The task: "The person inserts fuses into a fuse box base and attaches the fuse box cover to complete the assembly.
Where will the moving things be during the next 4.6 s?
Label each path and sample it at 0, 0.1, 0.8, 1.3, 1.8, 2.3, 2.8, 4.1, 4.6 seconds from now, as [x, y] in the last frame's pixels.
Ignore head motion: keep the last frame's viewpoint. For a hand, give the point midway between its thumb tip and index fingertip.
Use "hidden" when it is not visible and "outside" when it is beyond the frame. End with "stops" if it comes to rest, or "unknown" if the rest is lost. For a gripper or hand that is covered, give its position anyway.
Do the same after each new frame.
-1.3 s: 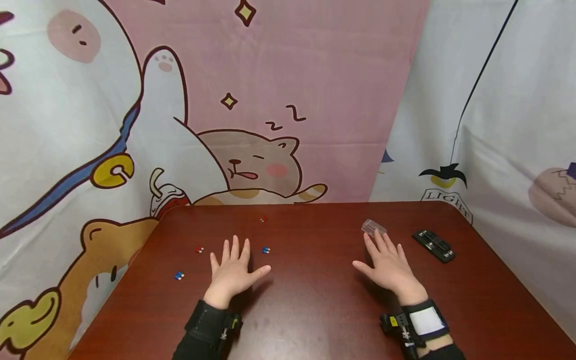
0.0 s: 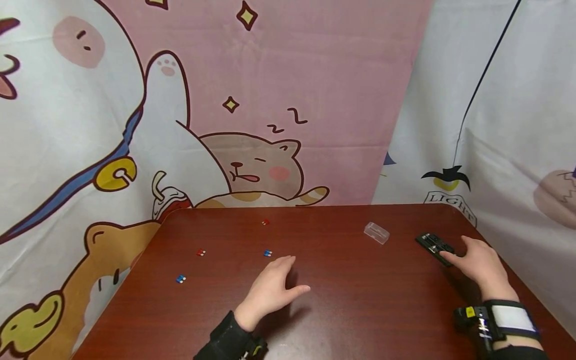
black fuse box base: [436, 249] [436, 249] [437, 247] [437, 248] [418, 243] [383, 246] [354, 256] [319, 271] [317, 271]
left hand: [301, 274] [304, 274] [320, 279] [324, 278] [325, 271] [322, 264] [322, 264] [304, 278] [302, 278]
right hand: [459, 249] [459, 249] [451, 258] [451, 259] [430, 252] [392, 255] [361, 262] [325, 276] [324, 276]

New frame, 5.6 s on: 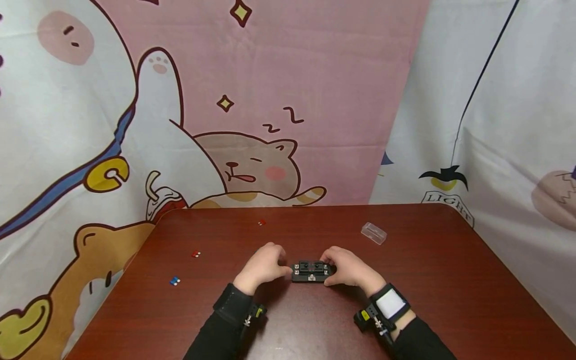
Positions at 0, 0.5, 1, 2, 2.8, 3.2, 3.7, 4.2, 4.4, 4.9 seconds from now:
blue blade fuse: [263, 254] [263, 254] [263, 254] [264, 254] [266, 254] [266, 253] [285, 249] [302, 251] [308, 254] [317, 258]
left hand: [287, 268] [263, 252] [257, 256] [260, 257] [261, 255] [259, 256] [282, 251] [299, 253] [305, 256] [314, 260]

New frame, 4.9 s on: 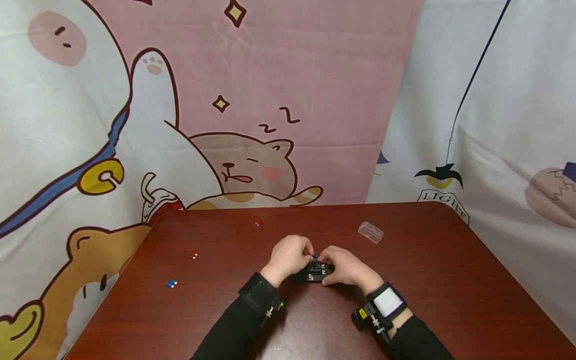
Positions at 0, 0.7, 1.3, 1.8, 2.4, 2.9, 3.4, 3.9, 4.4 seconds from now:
left hand: [311, 260] [315, 260] [315, 261] [314, 263] [315, 264] [315, 264] [292, 236] [269, 226] [260, 221]

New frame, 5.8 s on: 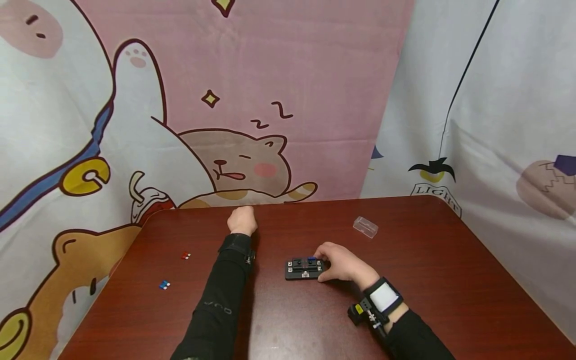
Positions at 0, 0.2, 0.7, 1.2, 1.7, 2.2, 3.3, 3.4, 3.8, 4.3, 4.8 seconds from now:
red blade fuse: hidden hidden hidden hidden [283, 219] [303, 244] [317, 260] stops
left hand: [251, 223] [251, 224] [252, 226] [259, 219] [280, 222] [302, 246] [316, 264] stops

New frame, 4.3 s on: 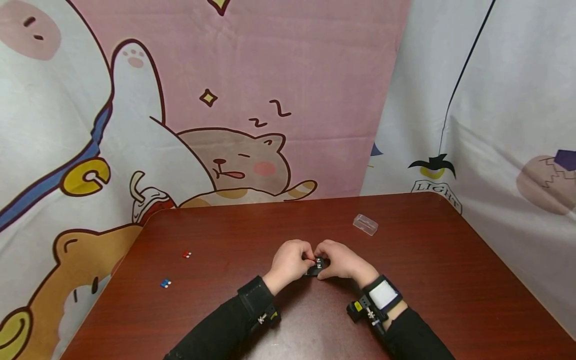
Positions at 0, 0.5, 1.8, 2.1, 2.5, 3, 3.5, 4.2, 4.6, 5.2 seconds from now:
left hand: [313, 265] [313, 265] [311, 265] [310, 265] [310, 266] [312, 267] [312, 267] [280, 263] [243, 258] [188, 260]

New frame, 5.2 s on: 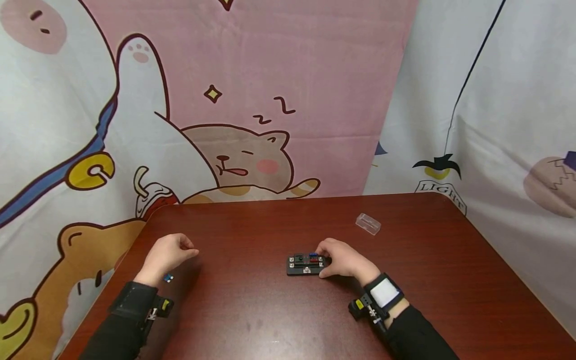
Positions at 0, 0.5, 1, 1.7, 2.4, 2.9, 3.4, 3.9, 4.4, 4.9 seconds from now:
blue blade fuse: [168, 278] [168, 278] [169, 278] [170, 277] [170, 275] [192, 263] [234, 257] [270, 250] [292, 247] hidden
left hand: [190, 256] [164, 271] [160, 280] [162, 280] [163, 279] [186, 266] [228, 256] [266, 250] [290, 247] [299, 252]

